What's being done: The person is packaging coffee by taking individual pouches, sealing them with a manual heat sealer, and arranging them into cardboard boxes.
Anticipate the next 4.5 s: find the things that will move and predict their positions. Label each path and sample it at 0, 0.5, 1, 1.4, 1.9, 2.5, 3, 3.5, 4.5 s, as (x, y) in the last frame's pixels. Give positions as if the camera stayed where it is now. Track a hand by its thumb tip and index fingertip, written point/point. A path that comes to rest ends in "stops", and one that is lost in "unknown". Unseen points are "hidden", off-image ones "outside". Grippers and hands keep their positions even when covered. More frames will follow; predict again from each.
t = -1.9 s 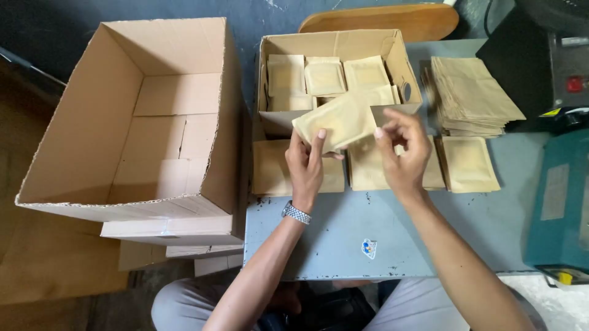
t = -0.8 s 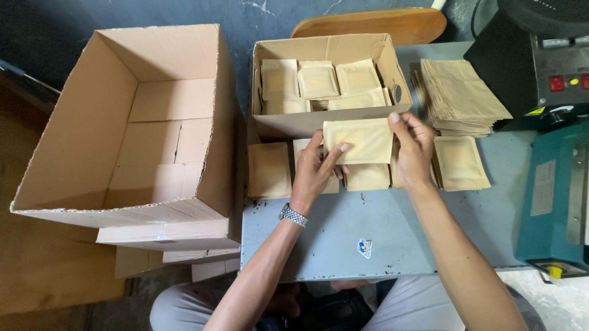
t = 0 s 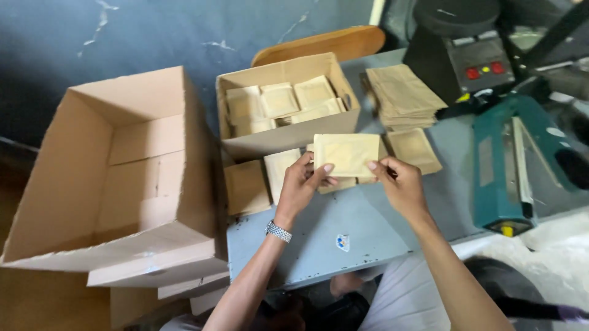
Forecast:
tan paper coffee pouch: (346, 155) (410, 168) (513, 171) (506, 161) (505, 160) (504, 156) (507, 157) (516, 151) (490, 156)
teal heat sealer lever with black grip: (550, 145) (550, 145) (550, 145) (534, 158) (532, 158) (529, 159) (529, 160) (529, 159) (546, 147)
left hand: (332, 168)/(330, 163) (394, 173)/(380, 182) (499, 171)/(493, 178) (497, 161)/(493, 169) (480, 156)/(477, 145) (475, 160)/(474, 147) (479, 167)/(473, 148) (490, 172)/(490, 139) (469, 156)/(463, 155)
right hand: (371, 164)/(376, 176) (511, 200)/(501, 220) outside (564, 200)/(560, 190) (560, 202)/(553, 194) (559, 199)/(554, 191) (560, 200)/(553, 193) (561, 201)/(553, 194) outside/(588, 168)

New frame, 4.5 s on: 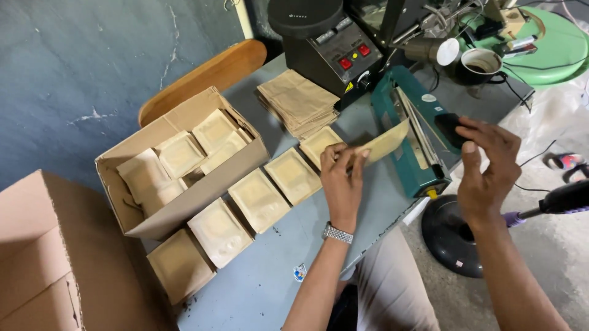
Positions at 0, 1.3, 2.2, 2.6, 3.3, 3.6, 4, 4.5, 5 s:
tan paper coffee pouch: (383, 144) (402, 140) (396, 140) (396, 139) (396, 139) (395, 140) (389, 143) (289, 146) (226, 205)
teal heat sealer lever with black grip: (430, 107) (426, 109) (422, 113) (422, 116) (416, 115) (416, 120) (425, 134) (410, 153) (410, 153)
left hand: (365, 152)/(362, 150) (389, 155)/(378, 130) (392, 157)/(378, 131) (365, 151)/(358, 131) (365, 152)/(357, 129) (377, 160)/(373, 137) (372, 161)/(373, 145) (281, 179)/(274, 177) (185, 225)/(186, 213)
right hand: (468, 141)/(459, 130) (460, 152)/(455, 140) (449, 163)/(447, 154) (450, 166)/(445, 158) (450, 162)/(443, 162) (451, 165)/(443, 162) (458, 165)/(452, 156) (357, 177)/(389, 135) (205, 192)/(210, 186)

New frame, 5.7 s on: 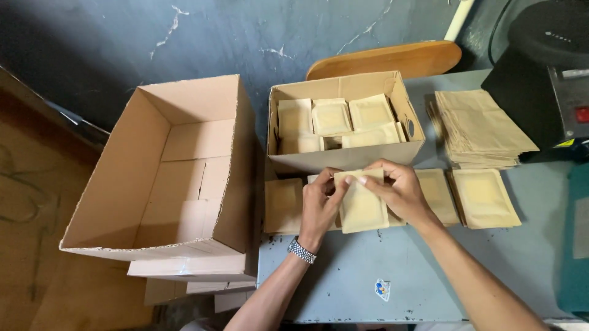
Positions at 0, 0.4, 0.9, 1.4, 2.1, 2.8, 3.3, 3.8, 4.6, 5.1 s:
tan paper coffee pouch: (362, 200) (365, 203) (362, 200) (339, 186) (346, 150) (353, 202) (353, 194) (344, 206) (353, 196) (346, 159)
left hand: (345, 177)/(345, 185) (350, 182)/(349, 187) (340, 180)/(342, 185) (312, 173)/(315, 173) (325, 171)/(336, 169) (340, 183)/(339, 194) (333, 177)/(335, 190) (342, 180)/(346, 183) (338, 182)/(336, 195) (346, 188)/(330, 164)
right hand: (359, 179)/(362, 181) (359, 182)/(360, 182) (360, 179)/(362, 178) (348, 196)/(351, 207) (359, 172)/(349, 178) (349, 179)/(355, 189) (359, 170)/(367, 186) (358, 184)/(368, 190) (358, 172)/(364, 177) (343, 178)/(352, 186)

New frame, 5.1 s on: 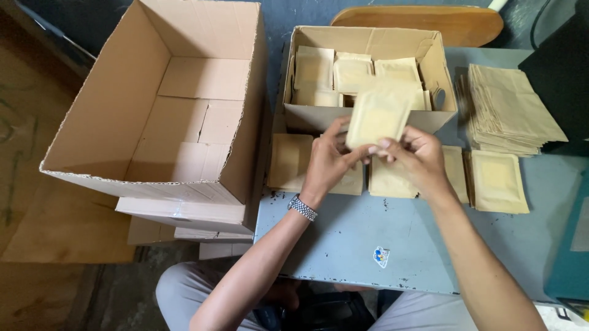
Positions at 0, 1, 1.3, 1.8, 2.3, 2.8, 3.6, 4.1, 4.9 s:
tan paper coffee pouch: (379, 118) (390, 134) (371, 145) (352, 133) (386, 142) (378, 127) (433, 94) (356, 142) (342, 158)
left hand: (375, 150)/(361, 122) (353, 132)/(358, 136) (338, 127)/(342, 129) (323, 123)/(325, 124) (377, 157)/(368, 148) (371, 144)/(361, 140) (343, 127)/(346, 117) (320, 122)/(328, 111) (324, 130)/(321, 123)
right hand: (373, 139)/(379, 150) (416, 123)/(419, 126) (386, 135)/(387, 143) (375, 150)/(377, 163) (395, 126)/(394, 124) (380, 143)/(384, 137) (444, 110)/(448, 102) (373, 148)/(372, 138) (360, 167)/(356, 158)

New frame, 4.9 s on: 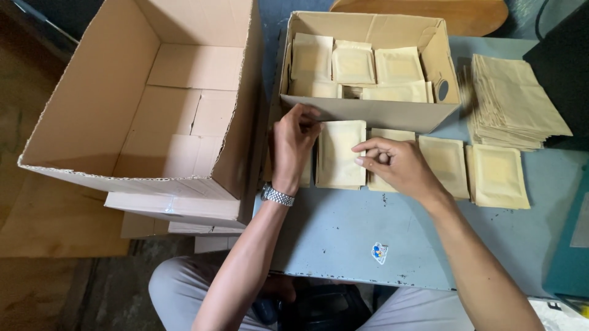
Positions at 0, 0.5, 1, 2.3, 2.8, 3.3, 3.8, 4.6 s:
left hand: (323, 123)/(320, 115) (321, 124)/(324, 116) (329, 141)/(331, 130) (330, 133)/(327, 132) (336, 138)/(329, 137) (333, 135)/(329, 133) (335, 138)/(335, 137) (333, 121)/(332, 109)
right hand: (360, 162)/(356, 152) (360, 155)/(361, 138) (329, 181)/(337, 153) (361, 156)/(361, 153) (362, 153)/(360, 152) (362, 159)/(361, 150) (328, 185)/(338, 161) (420, 102)/(412, 79)

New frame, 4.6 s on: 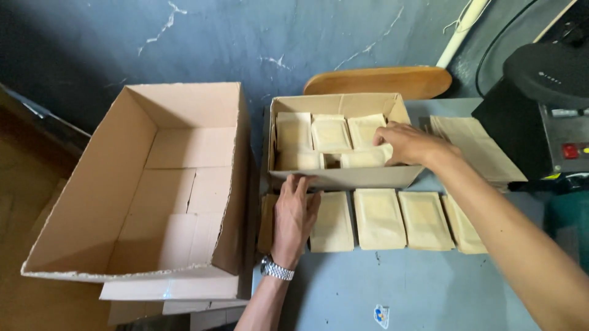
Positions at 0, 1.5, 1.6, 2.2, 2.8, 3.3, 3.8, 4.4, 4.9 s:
tan paper coffee pouch: (366, 157) (369, 160) (369, 160) (373, 157) (376, 155) (347, 191) (364, 197) (361, 198) (340, 188)
left hand: (316, 192)/(314, 182) (315, 195)/(312, 189) (317, 197)/(312, 188) (315, 197)/(312, 189) (314, 203)/(321, 180) (331, 197)/(333, 204) (351, 201)/(347, 214) (347, 201)/(343, 217) (322, 193)/(326, 197)
right hand: (390, 166)/(380, 148) (389, 150)/(383, 149) (387, 146)/(382, 147) (390, 139)/(387, 142) (403, 125)/(397, 118) (386, 193)/(378, 194) (395, 183)/(390, 199) (395, 184)/(387, 199) (367, 200)/(365, 216)

